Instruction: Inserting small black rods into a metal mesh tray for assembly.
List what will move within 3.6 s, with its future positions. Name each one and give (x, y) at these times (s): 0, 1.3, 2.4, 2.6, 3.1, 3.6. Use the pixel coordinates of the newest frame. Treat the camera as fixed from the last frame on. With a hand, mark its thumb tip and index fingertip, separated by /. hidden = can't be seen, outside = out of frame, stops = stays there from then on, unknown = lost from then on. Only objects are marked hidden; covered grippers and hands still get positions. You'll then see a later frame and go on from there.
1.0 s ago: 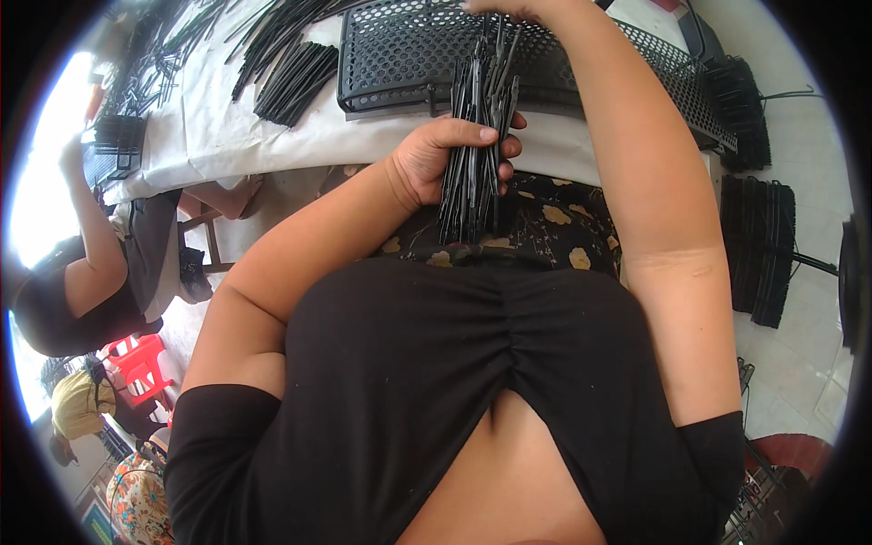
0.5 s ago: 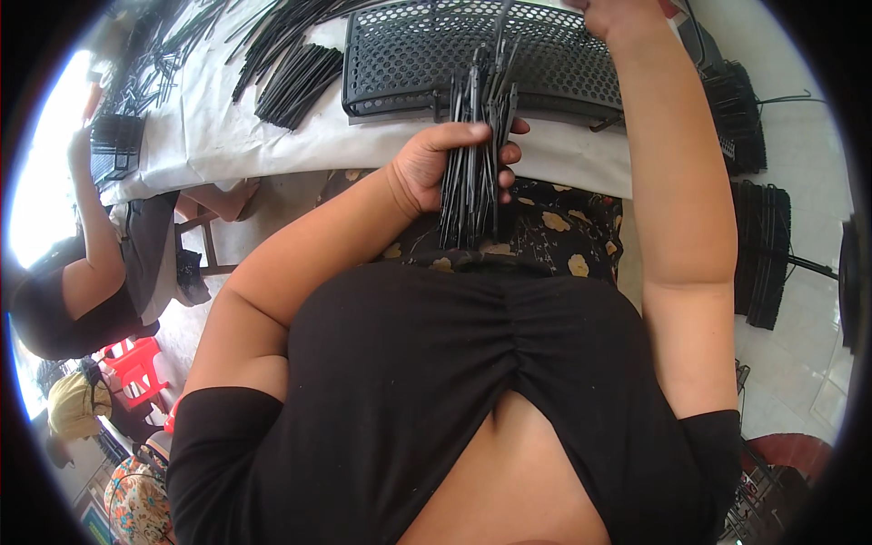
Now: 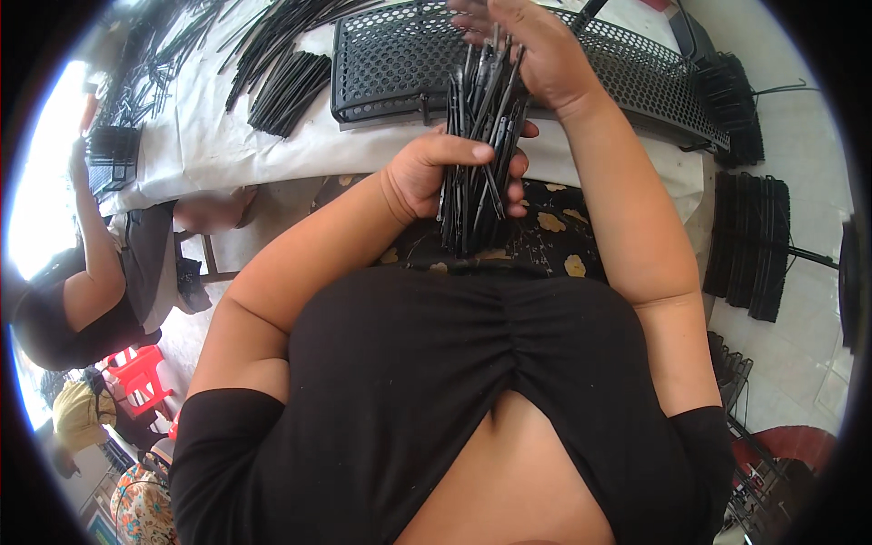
bundle of thin black rods: (480, 150) (463, 118) (468, 176) (471, 125) (263, 110) (206, 125)
left hand: (484, 147)/(534, 133) (489, 169)/(460, 114) (466, 256)/(467, 181) (502, 208)/(487, 169) (294, 152)/(285, 138) (220, 125)/(183, 129)
right hand: (487, 1)/outside (426, 141)/(466, 80) (444, 133)/(447, 119) (453, 65)/(463, 14) (553, 54)/outside (613, 75)/(634, 51)

